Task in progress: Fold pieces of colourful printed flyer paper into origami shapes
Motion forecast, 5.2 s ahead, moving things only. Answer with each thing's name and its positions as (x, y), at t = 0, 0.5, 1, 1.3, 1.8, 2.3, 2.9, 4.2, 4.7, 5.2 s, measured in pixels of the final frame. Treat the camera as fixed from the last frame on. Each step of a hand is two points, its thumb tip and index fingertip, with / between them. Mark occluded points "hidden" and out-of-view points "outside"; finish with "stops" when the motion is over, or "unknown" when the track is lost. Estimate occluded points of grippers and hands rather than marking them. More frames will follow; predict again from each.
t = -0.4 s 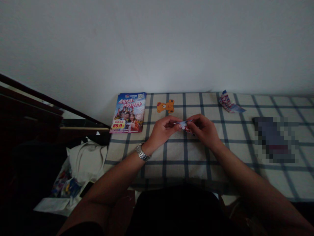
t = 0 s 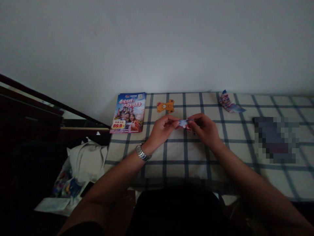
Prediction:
right hand: (188, 122)/(189, 121) (188, 122)/(188, 120) (184, 127)/(183, 125) (186, 124)/(185, 121) (185, 125)/(186, 126) (187, 124)/(186, 122) (188, 121)/(186, 122) (189, 121)/(188, 124) (188, 121)/(187, 123) (186, 123)/(188, 126)

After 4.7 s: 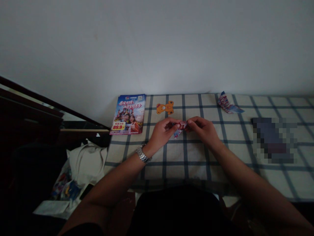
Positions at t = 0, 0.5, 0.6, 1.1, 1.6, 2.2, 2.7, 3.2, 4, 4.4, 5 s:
right hand: (188, 122)/(186, 124) (186, 125)/(187, 128) (186, 125)/(187, 128) (188, 123)/(186, 128) (183, 127)/(186, 131) (182, 128)/(183, 132) (182, 127)/(184, 132) (182, 129)/(184, 134) stops

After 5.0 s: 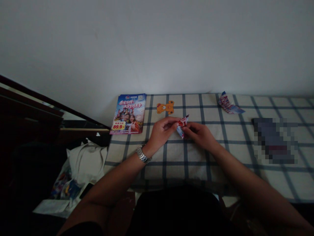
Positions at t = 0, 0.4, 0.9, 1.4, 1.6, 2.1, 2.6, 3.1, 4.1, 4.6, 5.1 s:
left hand: (180, 124)/(181, 121) (182, 128)/(182, 126) (181, 126)/(179, 125) (184, 130)/(182, 127) (183, 129)/(182, 129) (181, 126)/(180, 127) (180, 126)/(179, 127) (182, 128)/(182, 129) (183, 129)/(183, 127) (180, 125)/(178, 126) (180, 126)/(179, 127)
right hand: (183, 129)/(185, 136) (182, 131)/(185, 137) (182, 131)/(185, 137) (185, 128)/(184, 132) (184, 129)/(183, 132) (185, 126)/(184, 130) (187, 126)/(185, 133) (183, 129)/(184, 129) (186, 128)/(186, 129) (187, 127)/(187, 127) (185, 129)/(185, 129)

